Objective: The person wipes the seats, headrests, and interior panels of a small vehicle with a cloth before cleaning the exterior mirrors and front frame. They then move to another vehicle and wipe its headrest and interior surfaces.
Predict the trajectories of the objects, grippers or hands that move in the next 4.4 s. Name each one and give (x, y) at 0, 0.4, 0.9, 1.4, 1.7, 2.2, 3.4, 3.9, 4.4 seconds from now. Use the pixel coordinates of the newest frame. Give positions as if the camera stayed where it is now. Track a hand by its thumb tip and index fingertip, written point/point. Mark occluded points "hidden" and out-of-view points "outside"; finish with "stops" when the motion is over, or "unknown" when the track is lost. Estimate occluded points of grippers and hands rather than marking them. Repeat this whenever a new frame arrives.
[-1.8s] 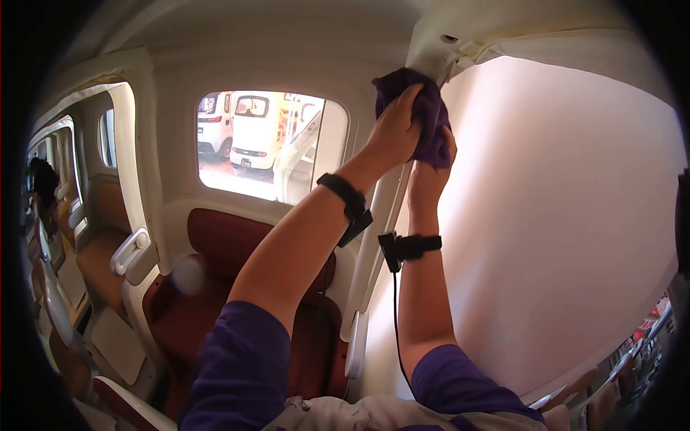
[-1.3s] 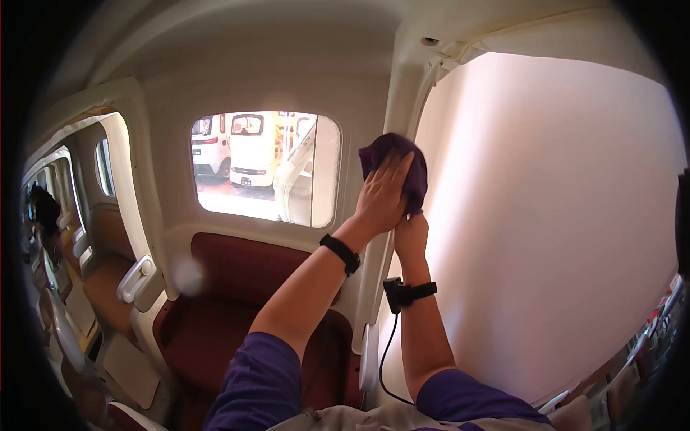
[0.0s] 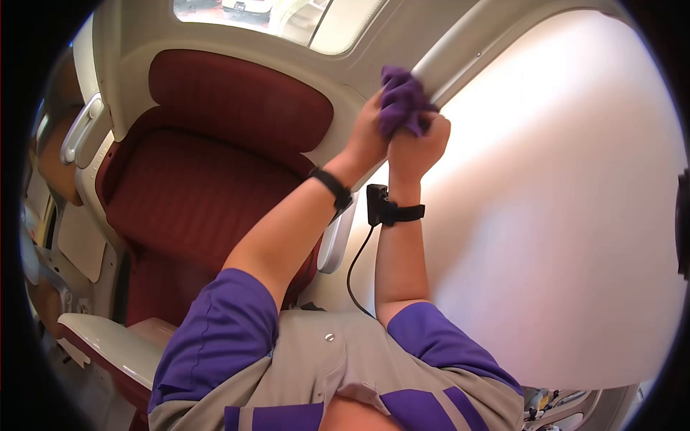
purple cloth: (402, 101) (371, 123) (358, 175) (348, 195) (352, 205) (337, 225) (313, 247) (304, 244) (305, 267)
left hand: (410, 110)/(410, 91) (368, 145)/(373, 131) (343, 200)/(341, 181) (342, 218)/(340, 203) (344, 230)/(342, 210) (334, 257)/(335, 233) (305, 255)/(310, 240) (295, 253)/(298, 239) (300, 281)/(293, 267)
right hand: (408, 112)/(416, 116) (389, 122)/(389, 118) (393, 154)/(387, 149) (368, 192)/(369, 188) (368, 200)/(360, 201) (349, 217)/(349, 226) (322, 246)/(320, 240) (308, 254)/(318, 245) (306, 276)/(314, 268)

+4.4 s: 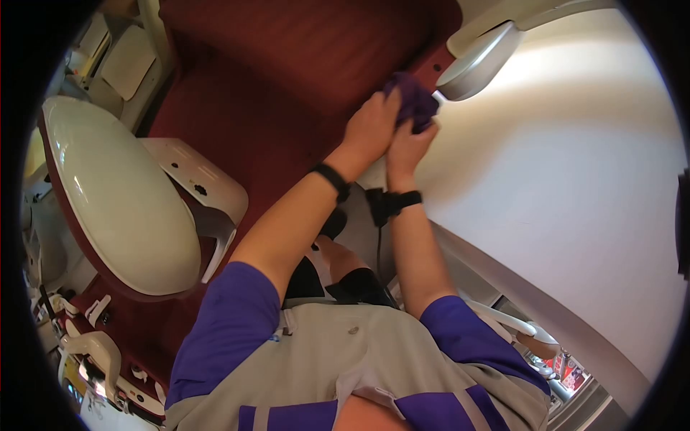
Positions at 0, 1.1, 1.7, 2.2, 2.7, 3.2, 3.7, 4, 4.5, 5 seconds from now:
purple cloth: (412, 100) (391, 143) (342, 141) (154, 285) (100, 249) (63, 215) (47, 171) (57, 181) (61, 164) (87, 167)
left hand: (396, 117)/(396, 92) (378, 157)/(395, 141) (336, 170)/(324, 146) (170, 330)/(152, 327) (130, 307)/(98, 293) (82, 272)/(59, 258) unknown
right hand: (408, 113)/(423, 112) (396, 139)/(410, 136) (349, 138)/(368, 121) (158, 287)/(151, 247) (104, 240)/(105, 202) (72, 188)/(70, 145) unknown

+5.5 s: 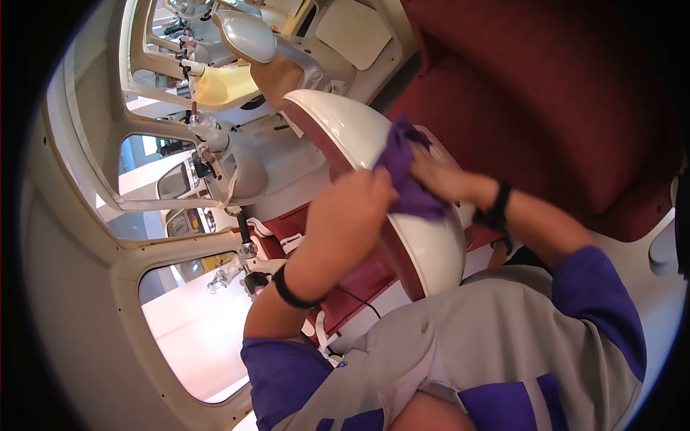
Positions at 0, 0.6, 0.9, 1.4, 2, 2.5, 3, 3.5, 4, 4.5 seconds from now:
purple cloth: (405, 172) (315, 98) (376, 133) (325, 90) (395, 165) (460, 257) (470, 286) (470, 251) (450, 215) (438, 279)
left hand: (393, 198)/(386, 177) (292, 83)/(287, 80) (331, 143)/(327, 135) (301, 79)/(291, 83) (404, 243)/(384, 231) (452, 305)/(450, 297) (450, 340)/(449, 339) (452, 317)/(454, 312) (448, 264)/(445, 263) (422, 311)/(411, 314)
right hand: (408, 178)/(395, 160) (298, 93)/(300, 104) (377, 140)/(364, 132) (337, 95)/(341, 103) (386, 212)/(368, 198) (431, 277)/(422, 255) (440, 299)/(434, 287) (441, 275)/(434, 258) (431, 229)/(419, 207) (421, 305)/(407, 294)

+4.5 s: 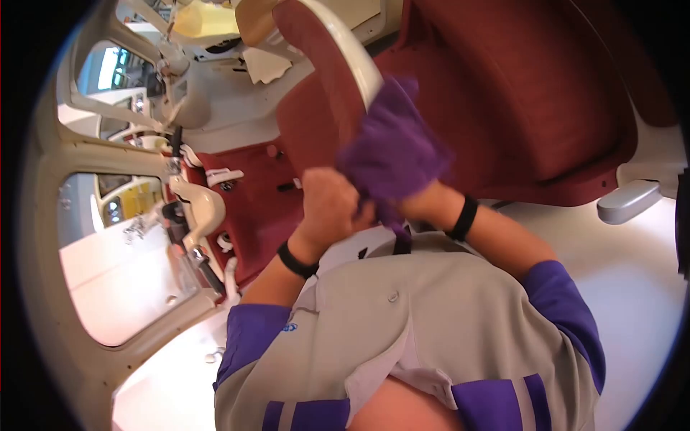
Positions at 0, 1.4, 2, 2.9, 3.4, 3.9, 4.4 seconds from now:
purple cloth: (392, 153) (323, 38) (339, 92) (297, 12) (352, 124) (339, 95) (348, 170)
left hand: (367, 195)/(356, 192) (316, 59)/(302, 46) (339, 120)/(325, 98) (286, 26)/(282, 18) (333, 147)/(330, 127) (331, 117)/(328, 103) (351, 208)/(351, 195)
right hand: (367, 186)/(354, 170) (325, 41)/(321, 28) (344, 90)/(328, 63) (297, 10)/outside (362, 142)/(358, 111) (344, 98)/(337, 67) (355, 199)/(338, 174)

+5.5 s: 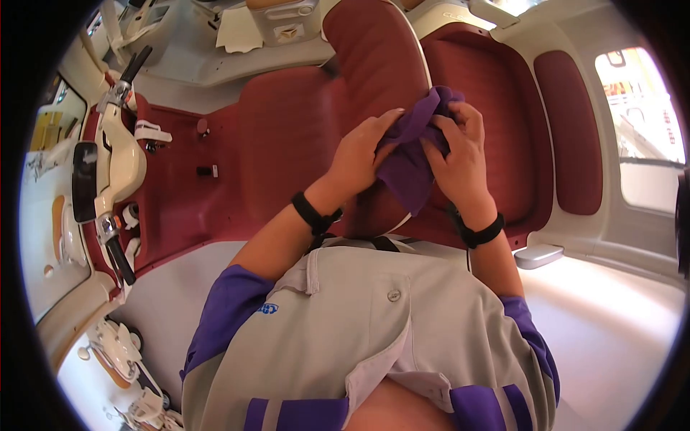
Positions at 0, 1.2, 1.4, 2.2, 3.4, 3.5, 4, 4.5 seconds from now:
purple cloth: (415, 145) (450, 127) (439, 155) (443, 145) (424, 50) (433, 75) (442, 113) (437, 229)
left hand: (395, 144)/(400, 119) (447, 157)/(446, 147) (449, 170)/(458, 157) (456, 160)/(457, 149) (437, 55)/(430, 47) (442, 79)/(437, 70) (441, 136)/(438, 124) (416, 246)/(422, 240)
right hand: (432, 140)/(437, 118) (442, 132)/(444, 110) (416, 162)/(410, 146) (423, 161)/(413, 144) (405, 54)/(394, 43) (414, 85)/(402, 73) (433, 107)/(426, 93) (434, 235)/(443, 211)

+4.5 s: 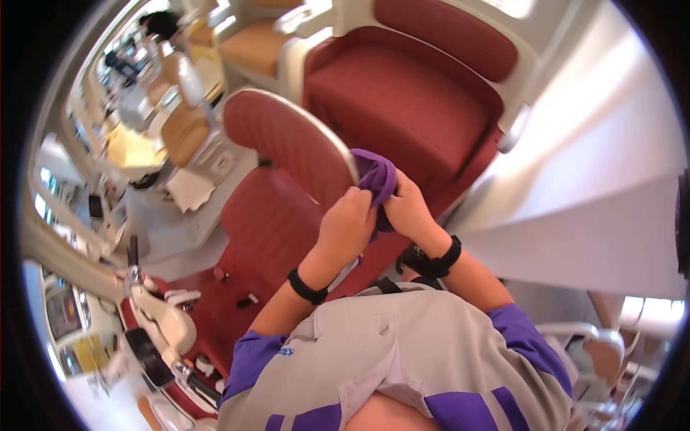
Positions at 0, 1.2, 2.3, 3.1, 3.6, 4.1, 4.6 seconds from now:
purple cloth: (374, 181) (574, 394) (619, 336) (614, 350) (617, 351) (619, 346) (619, 356)
left hand: (371, 206)/(369, 197) (581, 389)/(580, 387) (613, 340)/(615, 336) (616, 338)/(620, 331) (618, 350)/(618, 341) (610, 344)/(614, 347) (619, 360)/(618, 360)
right hand: (378, 187)/(369, 168) (569, 403)/(577, 400) (616, 343)/(627, 336) (608, 359)/(615, 358) (619, 359)/(623, 359) (621, 350)/(624, 348) (619, 361)/(621, 361)

